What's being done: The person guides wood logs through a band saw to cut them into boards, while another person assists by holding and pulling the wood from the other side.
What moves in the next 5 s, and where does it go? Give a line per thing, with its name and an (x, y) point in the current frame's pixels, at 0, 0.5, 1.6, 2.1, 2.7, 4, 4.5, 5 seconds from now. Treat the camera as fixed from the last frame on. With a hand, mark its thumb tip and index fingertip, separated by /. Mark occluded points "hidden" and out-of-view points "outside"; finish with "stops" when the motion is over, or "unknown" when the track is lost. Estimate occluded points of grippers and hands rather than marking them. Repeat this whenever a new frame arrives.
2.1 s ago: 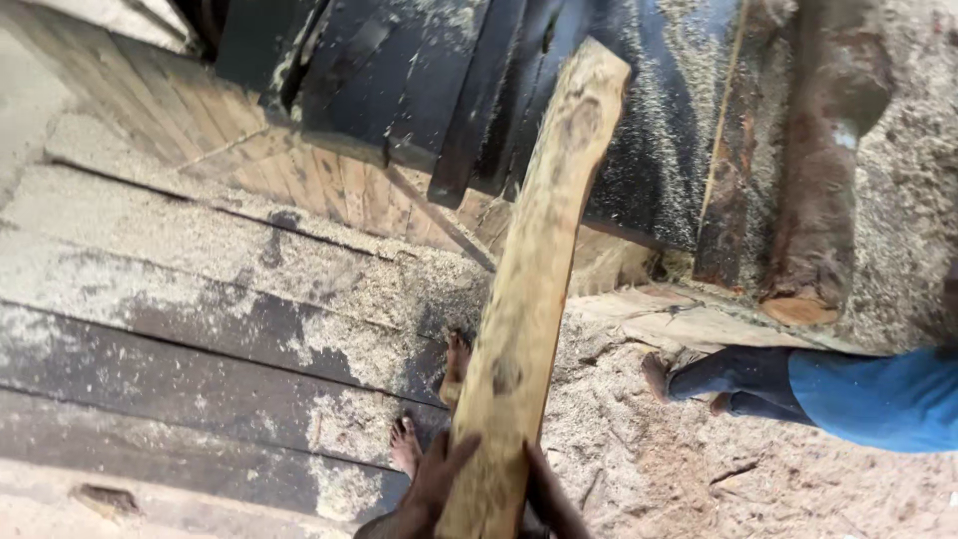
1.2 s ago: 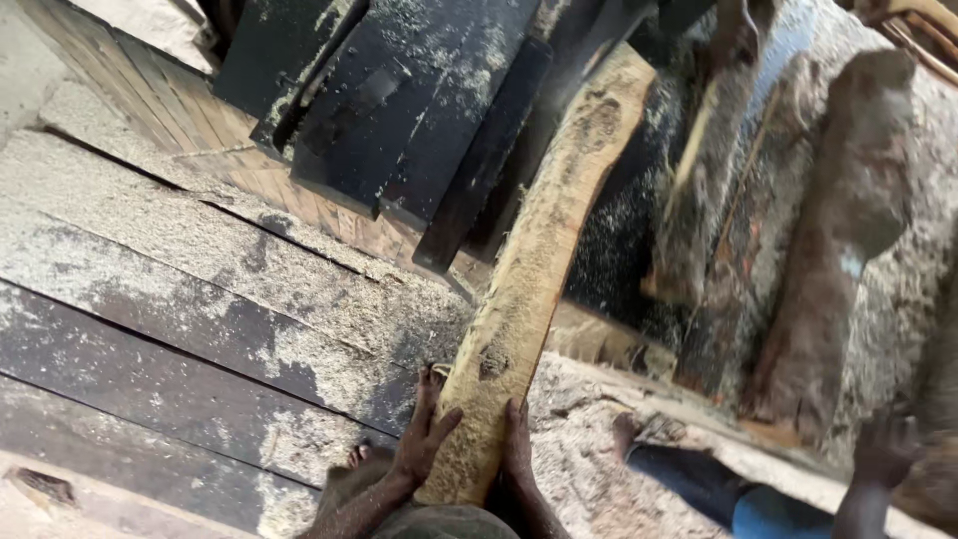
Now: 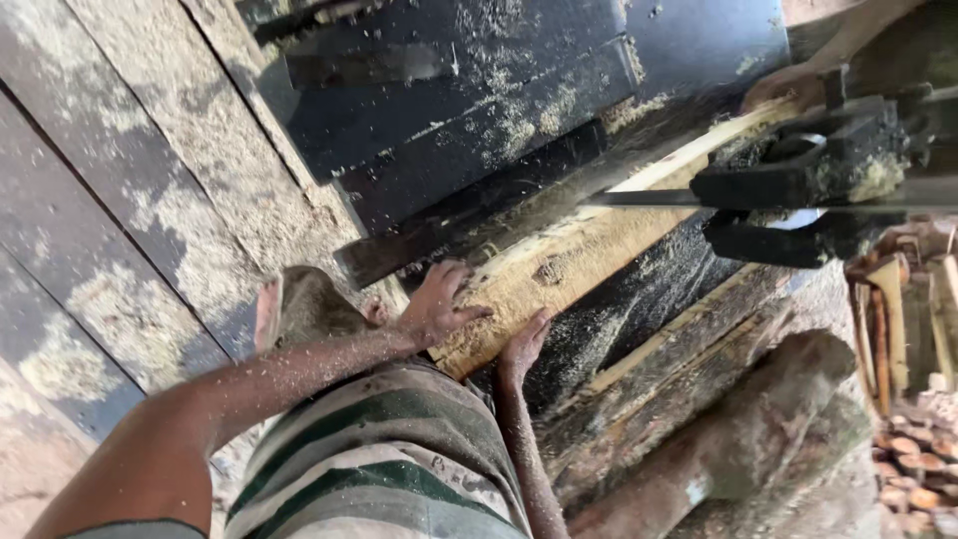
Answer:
pale sawn timber with a knot: (599, 240) (610, 240) (671, 201) (678, 184) (679, 189) (549, 336) (383, 392) (355, 331)
left hand: (487, 316)/(468, 270) (482, 286)/(475, 272) (559, 210)/(556, 203) (462, 311)/(453, 297) (501, 296)/(498, 251) (390, 405)/(385, 371) (173, 476)/(200, 414) (122, 440)/(138, 407)
right hand: (544, 317)/(546, 314) (550, 319)/(551, 314) (647, 279)/(646, 249) (651, 267)/(664, 233) (671, 230)/(705, 208) (429, 444)/(456, 440) (367, 434)/(397, 412) (306, 402)/(355, 384)

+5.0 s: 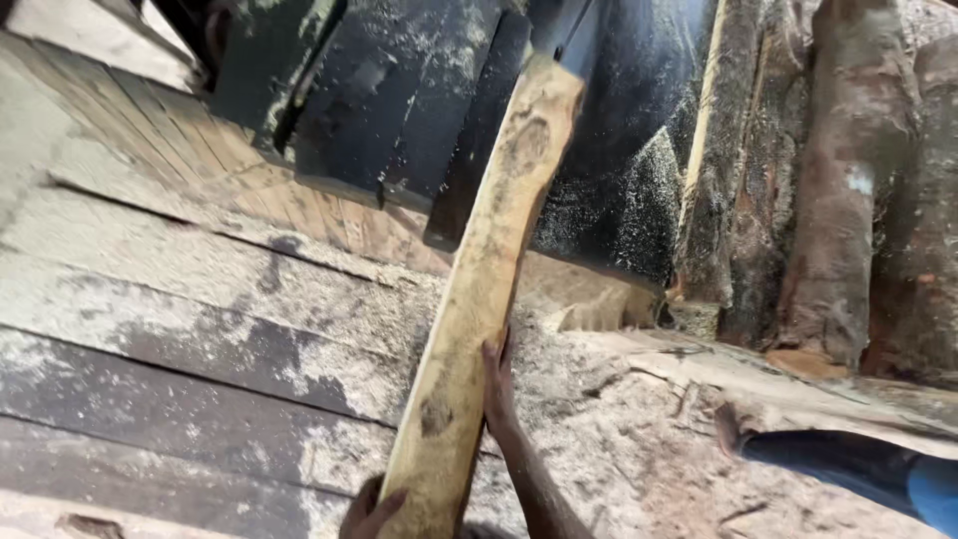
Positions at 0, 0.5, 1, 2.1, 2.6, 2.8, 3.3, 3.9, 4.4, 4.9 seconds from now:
pale sawn timber with a knot: (482, 292) (501, 221) (532, 122) (550, 60) (562, 8) (559, 9) (587, 59) (618, 114) (601, 276) (506, 349)
left hand: (404, 486)/(396, 467) (427, 401)/(416, 384) (472, 283)/(450, 249) (477, 197)/(489, 171) (507, 110)/(510, 80) (492, 200)/(487, 178) (402, 365)/(384, 359) (440, 317)/(431, 304) (576, 493)/(540, 420) (452, 529)/(444, 514)
right hand: (490, 345)/(514, 324) (512, 264)/(529, 251) (527, 227)/(537, 206) (559, 189)/(557, 173) (587, 82)/(586, 70) (596, 49)/(595, 41) (643, 50)/(644, 45) (648, 213)/(657, 222) (584, 377)/(540, 380) (508, 463)/(509, 445)

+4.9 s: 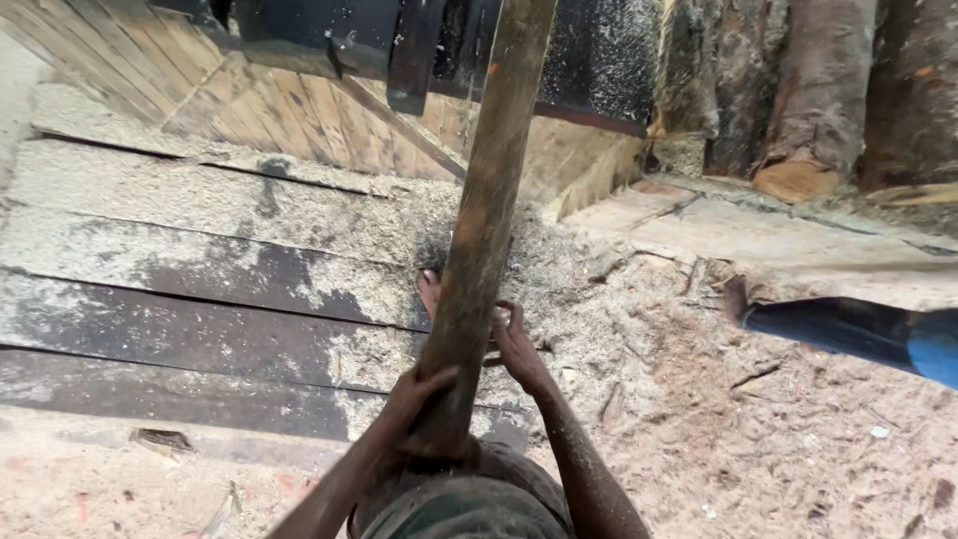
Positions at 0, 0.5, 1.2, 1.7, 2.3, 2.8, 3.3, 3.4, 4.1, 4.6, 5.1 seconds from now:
pale sawn timber with a knot: (488, 210) (455, 216) (420, 236) (476, 314) (601, 246) outside (566, 48) (533, 99) (450, 136) outside outside
left hand: (453, 374)/(449, 370) (414, 393)/(414, 387) (317, 455)/(325, 433) (297, 423)/(298, 379) (554, 88)/(569, 69) (529, 130)/(530, 155) (505, 175)/(504, 197) (473, 239)/(472, 259) (407, 317)/(406, 316) (422, 247)/(420, 196) (423, 65)/(440, 46)
right hand: (497, 310)/(502, 302) (448, 240)/(494, 215) (469, 155)/(454, 168) (597, 244)/(570, 230) (673, 391)/(663, 381) (574, 149)/(546, 140) (574, 277)/(560, 267) (537, 281)/(539, 266) (447, 236)/(466, 210) (453, 161)/(481, 112) (473, 24)/outside

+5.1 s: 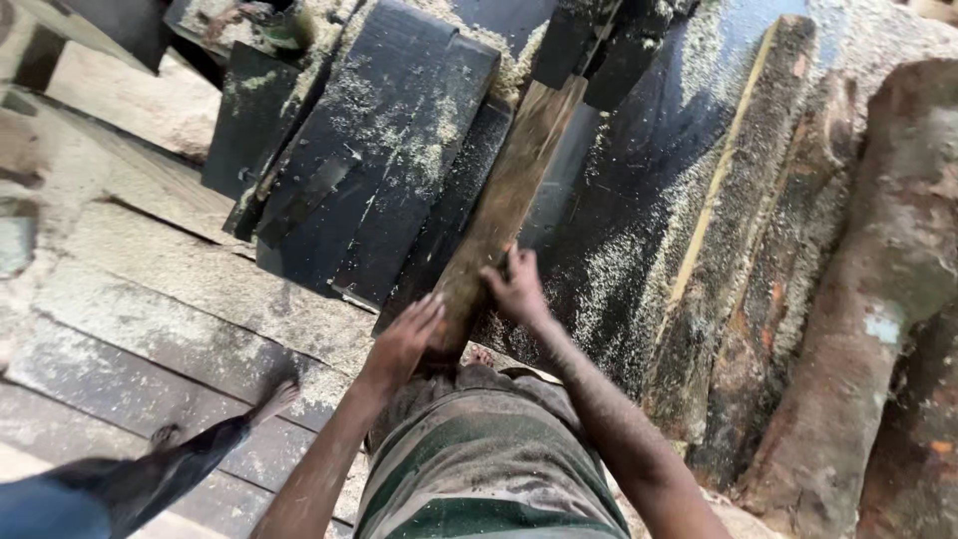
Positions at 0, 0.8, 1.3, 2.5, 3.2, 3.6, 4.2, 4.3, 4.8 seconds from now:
pale sawn timber with a knot: (506, 195) (558, 117) hidden hidden hidden hidden hidden hidden hidden
bark slab with a straight yellow edge: (726, 225) (726, 225) (551, 331) (502, 223) (514, 191) (512, 192) (544, 156) (561, 155) (561, 155)
bark slab with orange spots: (778, 277) (778, 277) (778, 277) (778, 277) (778, 277) (778, 277) (778, 277) (778, 277) (747, 302)
left hand: (421, 319)/(442, 304) (504, 346)/(500, 325) (426, 533)/(424, 510) (421, 457)/(397, 372) (441, 357)/(442, 305) (436, 339)/(450, 317) (500, 222)/(505, 191) (486, 232)/(501, 197) (448, 451)/(450, 425)
right hand: (485, 271)/(505, 240) (642, 324)/(719, 303) (440, 482)/(494, 451) (410, 382)/(467, 330) (450, 340)/(498, 286) (464, 363)/(492, 314) (594, 298)/(636, 269) (664, 317)/(726, 303) (699, 338)/(772, 324)

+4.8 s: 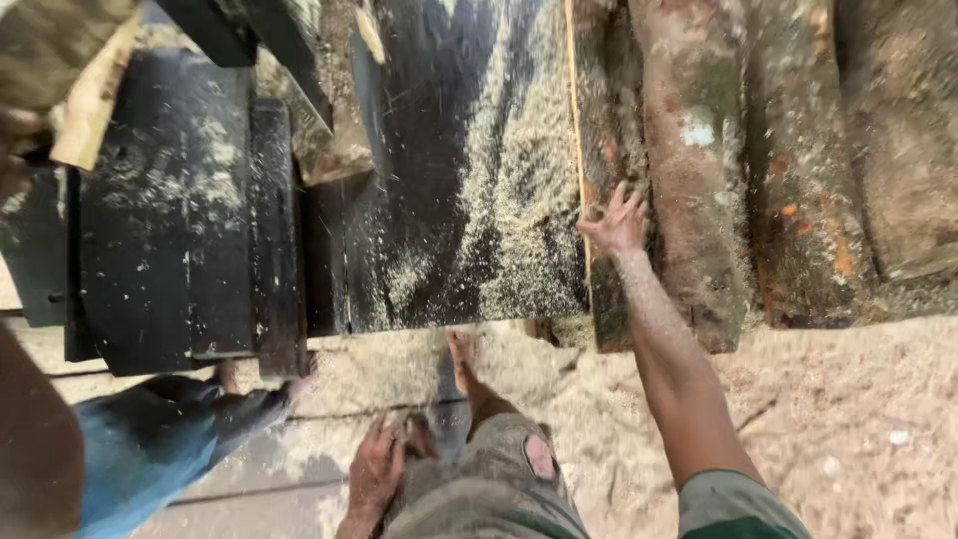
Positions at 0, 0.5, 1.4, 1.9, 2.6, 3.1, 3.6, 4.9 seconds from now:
bark slab with orange spots: (602, 165) (495, 298) (404, 356) (387, 247) (372, 162) (373, 125) (362, 109) (408, 143)
left hand: (404, 437)/(397, 414) (463, 470)/(459, 456) outside/(404, 522) (404, 424)/(395, 409) (396, 363)/(362, 323) (372, 314)/(365, 271) (358, 242)/(338, 205) (345, 474)/(335, 475)
right hand: (572, 219)/(625, 174) (449, 386)/(498, 343) (407, 465)/(428, 420) (388, 340)/(407, 302) (399, 354)/(415, 284) (402, 321)/(411, 254) (394, 248)/(401, 182) (453, 228)/(482, 212)

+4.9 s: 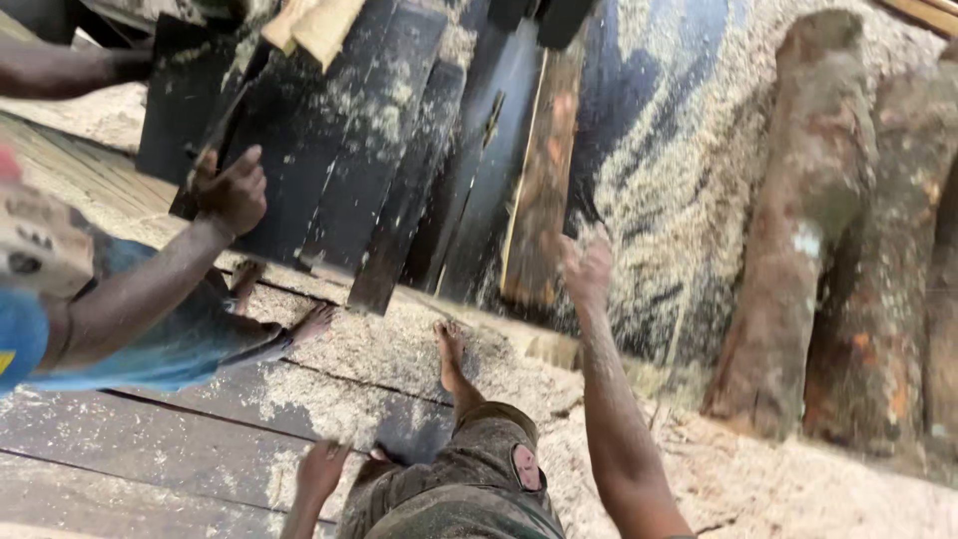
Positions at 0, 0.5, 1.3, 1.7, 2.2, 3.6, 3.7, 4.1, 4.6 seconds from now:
bark slab with orange spots: (546, 157) (434, 371) (453, 217) (491, 128) (712, 21) (712, 21) (712, 21) (712, 21) hidden
knobby log with a white patch: (793, 232) (793, 232) (793, 232) (793, 232) (793, 232) (769, 234) (755, 239) (715, 222) (644, 198)
left hand: (360, 432)/(344, 430) (359, 520)/(362, 521) (360, 424)/(379, 378) (412, 287)/(422, 253) (501, 240)/(494, 197) (706, 350)/(679, 320) (687, 342)/(661, 312) (623, 330)/(594, 302) (592, 337)/(552, 323)
right hand: (557, 245)/(580, 242) (382, 449)/(440, 412) (392, 341)/(437, 282) (451, 222)/(480, 184) (607, 485)/(617, 487) (724, 326)/(741, 332) (700, 324)/(744, 329) (658, 334)/(701, 310) (613, 322)/(633, 301)

